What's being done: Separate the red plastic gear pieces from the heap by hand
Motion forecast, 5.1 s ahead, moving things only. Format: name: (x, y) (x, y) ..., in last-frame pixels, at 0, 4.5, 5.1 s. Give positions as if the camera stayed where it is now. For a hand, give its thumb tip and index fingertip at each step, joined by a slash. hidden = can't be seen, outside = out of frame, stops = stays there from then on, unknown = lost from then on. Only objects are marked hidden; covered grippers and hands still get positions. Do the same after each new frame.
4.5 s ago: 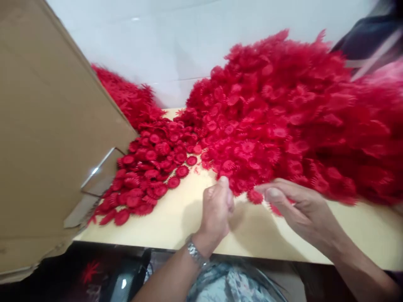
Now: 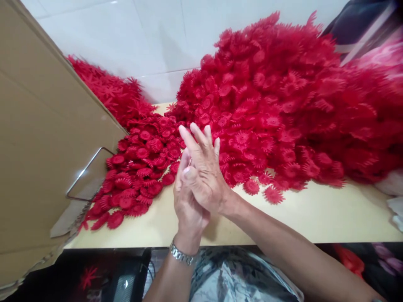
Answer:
stack of red plastic gear pieces: hidden (209, 182) (216, 191)
left hand: (186, 166)/(189, 148) (190, 157)/(197, 153) (188, 159)/(198, 159)
right hand: (179, 166)/(181, 130) (213, 117)/(189, 112) (188, 127)/(178, 132)

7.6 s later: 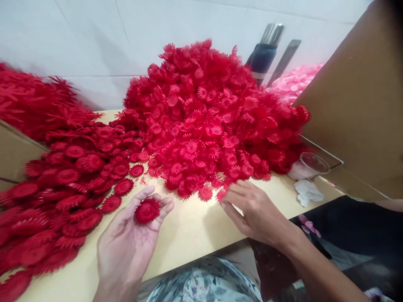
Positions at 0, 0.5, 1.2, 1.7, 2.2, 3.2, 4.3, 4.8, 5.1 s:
stack of red plastic gear pieces: (147, 211) (181, 209) (186, 218) (196, 230) (197, 218) (197, 206) (191, 214) (182, 209) (183, 207)
left hand: (142, 201)/(150, 190) (182, 204)/(183, 194) (193, 212)/(191, 203) (205, 210)/(203, 222) (207, 215)/(209, 209) (196, 206)/(202, 196) (193, 208)/(194, 195) (184, 207)/(184, 200) (184, 200)/(185, 199)
right hand: (222, 202)/(222, 210) (222, 195)/(221, 199) (226, 209)/(220, 208) (204, 224)/(206, 221) (206, 205)/(206, 217) (195, 208)/(195, 205) (190, 204)/(191, 211) (210, 158)/(210, 164) (201, 176)/(201, 180)

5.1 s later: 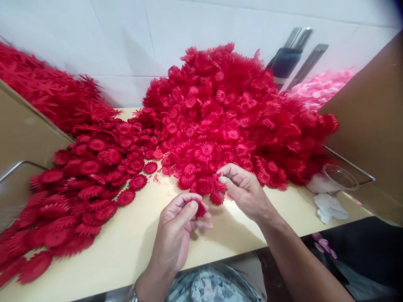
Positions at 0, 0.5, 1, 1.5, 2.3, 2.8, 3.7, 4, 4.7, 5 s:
stack of red plastic gear pieces: (198, 209) (195, 207) (191, 160) (220, 202) (213, 203) (217, 208) (210, 208) (208, 209) (205, 211) (211, 214)
left hand: (200, 202)/(200, 201) (210, 201)/(207, 212) (209, 152)/(205, 152) (228, 204)/(222, 198) (217, 197)/(217, 190) (221, 206)/(220, 195) (217, 209)/(217, 197) (211, 209)/(212, 197) (210, 209)/(213, 198) (209, 212)/(211, 207)
right hand: (218, 180)/(218, 183) (238, 174)/(234, 177) (255, 156)/(247, 148) (217, 202)/(213, 202) (253, 151)/(244, 145) (215, 200)/(214, 204) (208, 206)/(210, 209) (213, 200)/(207, 205) (212, 208)/(209, 212) (223, 197)/(226, 206)

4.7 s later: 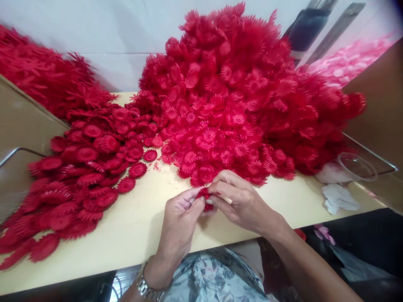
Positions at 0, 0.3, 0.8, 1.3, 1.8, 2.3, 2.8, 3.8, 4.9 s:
stack of red plastic gear pieces: (205, 200) (211, 202) (202, 193) (194, 196) (192, 204) (196, 203) (191, 136) (199, 195) (196, 197)
red plastic gear piece: hidden (218, 187) (221, 188) (220, 189) (222, 190) (220, 197) hidden hidden hidden
left hand: (210, 197)/(214, 187) (210, 201)/(212, 195) (214, 195)/(213, 189) (207, 195)/(206, 195) (211, 200)/(209, 207) (217, 200)/(216, 207) (207, 137)/(205, 144) (203, 184)/(200, 195) (197, 193)/(204, 196)
right hand: (212, 196)/(209, 200) (225, 185)/(227, 194) (224, 190)/(224, 194) (220, 194)/(220, 197) (217, 195)/(228, 205) (217, 210)/(223, 207) (259, 135)/(258, 138) (228, 186)/(219, 189) (223, 148)/(221, 139)

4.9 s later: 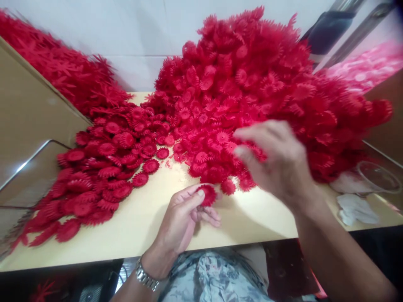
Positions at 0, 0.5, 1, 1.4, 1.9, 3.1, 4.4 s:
stack of red plastic gear pieces: (207, 195) (212, 202) (205, 194) (208, 197) (206, 197) (206, 198) (207, 208)
left hand: (208, 191)/(215, 194) (219, 201)/(225, 197) (202, 190)/(211, 186) (214, 198)/(221, 189) (211, 197)/(215, 186) (215, 201)/(216, 189) (210, 202)/(210, 215)
right hand: (237, 149)/(234, 140) (216, 189)/(219, 198) (232, 156)/(231, 155) (211, 192)/(208, 198) (211, 192)/(207, 198) (207, 193)/(209, 197) (216, 192)/(216, 200)

